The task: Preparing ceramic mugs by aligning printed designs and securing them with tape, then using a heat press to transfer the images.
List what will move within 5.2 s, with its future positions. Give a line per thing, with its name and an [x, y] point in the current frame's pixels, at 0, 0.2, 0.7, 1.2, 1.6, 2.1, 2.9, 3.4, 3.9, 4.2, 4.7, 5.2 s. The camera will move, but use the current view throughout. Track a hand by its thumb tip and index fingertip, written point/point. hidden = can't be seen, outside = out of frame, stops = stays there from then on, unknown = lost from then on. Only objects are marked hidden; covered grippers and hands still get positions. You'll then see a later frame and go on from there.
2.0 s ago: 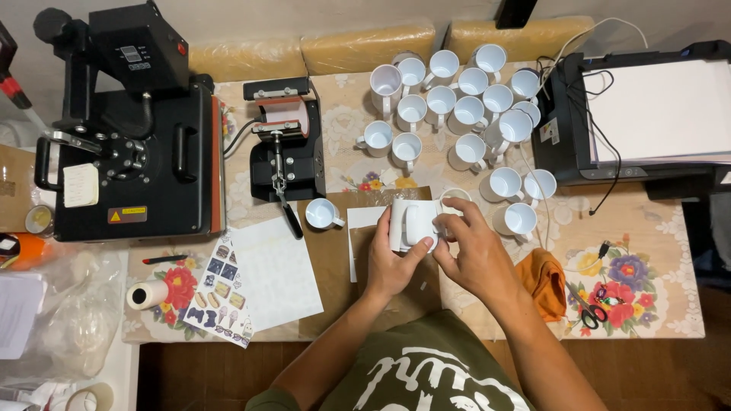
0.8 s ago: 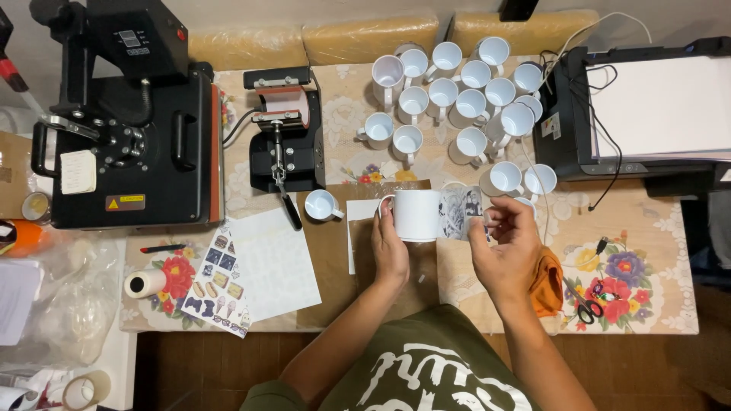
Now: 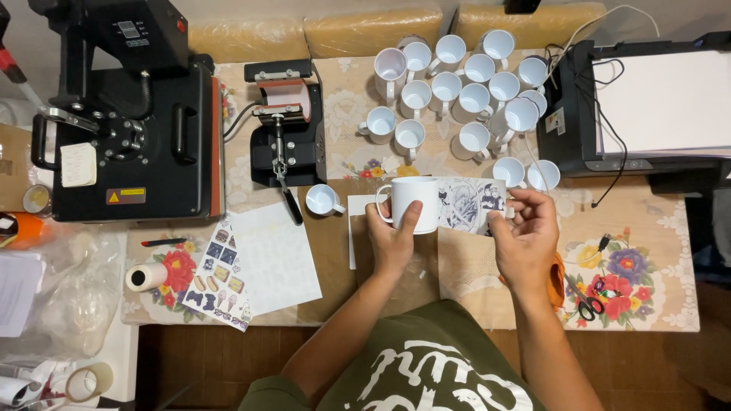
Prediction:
white ceramic mug: [413, 203] [413, 202] [415, 207] [438, 211] [451, 213] [455, 214] [458, 215] [460, 214] [458, 219] [449, 221] [423, 221] [420, 237]
printed transfer paper strip: [471, 205] [468, 206] [424, 208] [454, 216] [458, 220] [460, 219] [465, 216] [467, 213] [465, 216] [455, 216] [427, 218] [413, 240]
left hand: [418, 205]/[388, 217] [418, 202]/[386, 214] [418, 206]/[390, 217] [442, 222]/[417, 224] [434, 223]/[428, 223] [441, 220]/[433, 224] [448, 217]/[437, 226] [448, 222]/[437, 208] [453, 243]/[432, 200] [458, 257]/[428, 203] [436, 260]/[403, 217] [343, 253]/[333, 245]
right hand: [495, 212]/[517, 191] [492, 213]/[514, 194] [472, 234]/[482, 191] [479, 201]/[446, 196] [480, 199]/[456, 192] [464, 203]/[459, 188] [455, 210]/[464, 189] [454, 202]/[463, 199] [448, 215]/[458, 205] [439, 218]/[441, 208] [425, 221]/[424, 205] [454, 216]/[410, 207]

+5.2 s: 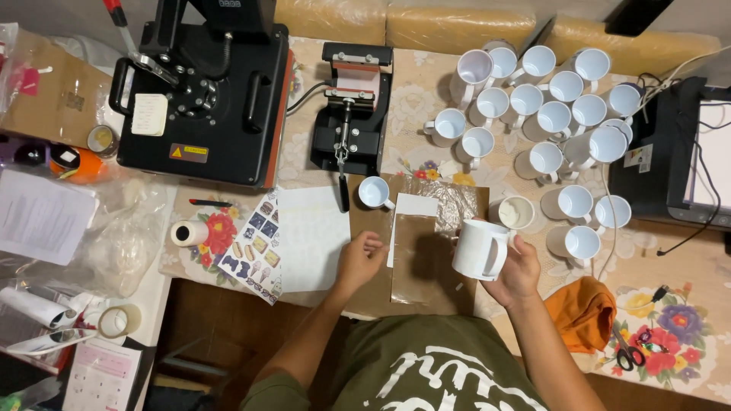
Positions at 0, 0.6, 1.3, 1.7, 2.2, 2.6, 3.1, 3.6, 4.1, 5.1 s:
white ceramic mug: [481, 250] [474, 254] [485, 260] [471, 245] [476, 250] [479, 267] [500, 258] [464, 236] [457, 255] [460, 232]
printed transfer paper strip: [473, 251] [466, 253] [479, 263] [466, 250] [471, 259] [475, 281] [492, 272] [461, 244] [457, 262] [458, 235]
brown protective wrap with white backing paper: [415, 242] [417, 241] [425, 238] [443, 233] [449, 235] [445, 214] [451, 188] [451, 199] [460, 206] [457, 192]
left hand: [387, 248]/[377, 238] [409, 254]/[387, 239] [421, 229]/[418, 219] [444, 233]/[449, 224] [449, 228]/[450, 212] [433, 198]/[425, 173] [445, 209]/[433, 171] [432, 196]/[427, 197] [438, 223]/[424, 219] [441, 204]/[427, 194]
right hand: [524, 236]/[474, 217] [500, 259]/[466, 229] [495, 265]/[486, 241] [492, 229]/[468, 230] [473, 271]/[486, 233] [493, 288]/[475, 249] [511, 284]/[495, 233] [473, 246]/[467, 225] [458, 264]/[459, 244] [451, 237]/[467, 229]

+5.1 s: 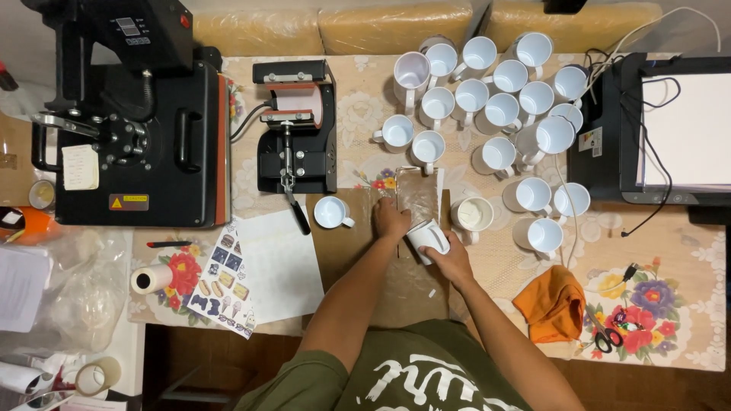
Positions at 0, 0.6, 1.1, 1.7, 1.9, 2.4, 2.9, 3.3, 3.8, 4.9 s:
white ceramic mug: [427, 240] [432, 243] [417, 240] [418, 244] [425, 241] [417, 252] [409, 253] [408, 256] [410, 254] [395, 245]
brown protective wrap with white backing paper: [419, 199] [418, 209] [429, 206] [412, 263] [405, 252] [398, 262] [391, 254] stops
left hand: [407, 211]/[393, 202] [403, 226]/[404, 216] [391, 217]/[402, 206] [401, 279]/[414, 233] [401, 259]/[408, 223] [404, 246]/[405, 232] [412, 251]/[403, 229] [402, 249]/[399, 226] [396, 249]/[407, 236] [418, 244]/[395, 220]
right hand: [417, 248]/[435, 235] [427, 261]/[438, 231] [418, 265]/[426, 223] [426, 257]/[418, 235] [419, 252]/[424, 229] [420, 258]/[433, 254] [399, 280]/[421, 267] [400, 275]/[421, 269] [408, 278]/[425, 255] [409, 268]/[422, 253]

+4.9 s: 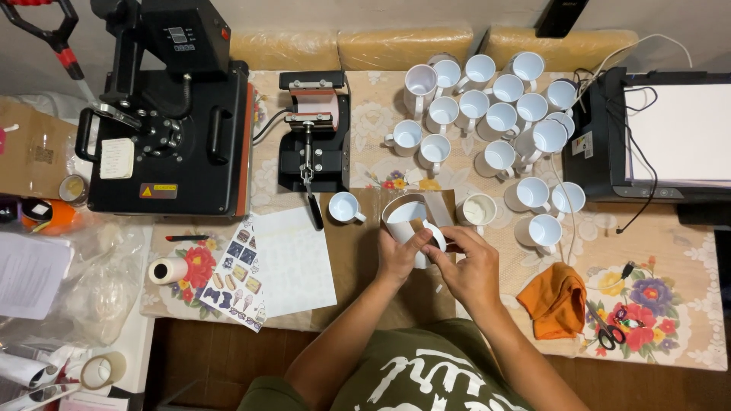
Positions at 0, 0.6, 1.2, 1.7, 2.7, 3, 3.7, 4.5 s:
white ceramic mug: [411, 228] [418, 226] [420, 232] [410, 236] [366, 203] [362, 169] [369, 119] [358, 114]
brown protective wrap with white backing paper: [408, 236] [416, 235] [416, 234] [407, 239] [362, 206] [358, 175] [364, 120] [355, 119]
left hand: [433, 227]/[410, 209] [433, 240]/[413, 211] [432, 240]/[426, 211] [426, 246]/[415, 221] [243, 78]/[200, 46] [245, 85]/[205, 50] [325, 238]/[312, 219] [327, 228]/[316, 217]
right hand: [425, 247]/[438, 233] [430, 246]/[444, 239] [433, 245]/[447, 227] [425, 248]/[440, 239] [369, 215]/[381, 214] [362, 183]/[384, 176] [371, 131]/[378, 117] [370, 126]/[369, 116]

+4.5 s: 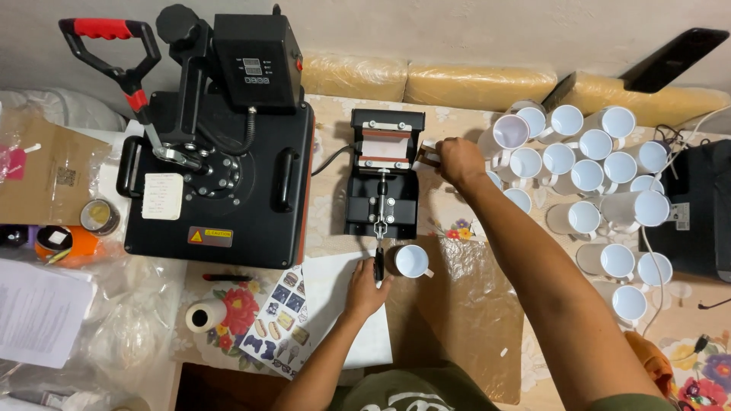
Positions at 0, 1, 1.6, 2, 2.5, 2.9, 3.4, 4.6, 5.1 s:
white ceramic mug: [429, 155] [423, 153] [420, 152] [419, 152] [418, 151] [414, 151] [405, 149] [377, 147] [381, 145]
brown protective wrap with white backing paper: [426, 160] [421, 159] [418, 158] [417, 157] [416, 157] [411, 156] [403, 154] [375, 152] [378, 152]
right hand: [442, 170]/[442, 158] [439, 157]/[438, 156] [432, 163]/[438, 154] [430, 164]/[437, 153] [431, 164]/[436, 154] [431, 164]/[430, 153] [417, 162]/[421, 150] [391, 149]/[398, 146] [389, 156]/[385, 143]

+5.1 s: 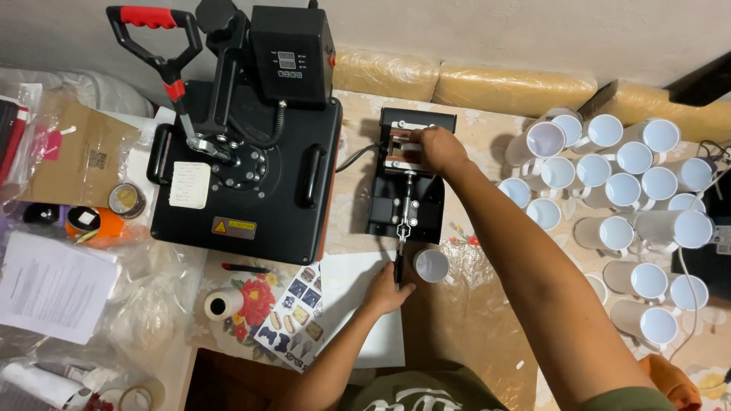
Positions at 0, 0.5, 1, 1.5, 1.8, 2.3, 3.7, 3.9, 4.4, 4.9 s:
white ceramic mug: [407, 146] [422, 148] stops
brown protective wrap with white backing paper: [403, 153] [423, 159] stops
mug press lever handle: [399, 268] [407, 252] [413, 227] [419, 201] [423, 185] stops
small piece of tape: [520, 365] [520, 365] [520, 365] [520, 365] [520, 365] [520, 365] hidden hidden [537, 366] outside
left hand: [414, 284]/[396, 270] [421, 281]/[397, 240] [422, 180]/[418, 146] [431, 195]/[411, 147] [454, 279]/[452, 250] [468, 375]/[465, 355] [498, 383]/[495, 331] [494, 381]/[493, 328] stops
right hand: [415, 157]/[411, 144] [485, 218]/[496, 206] [485, 334]/[486, 323] [523, 348]/[523, 340] [561, 359]/[566, 354] [533, 377]/[542, 362] [513, 363]/[512, 359] [506, 361]/[509, 352] [545, 370]/[542, 367] outside/[721, 410]

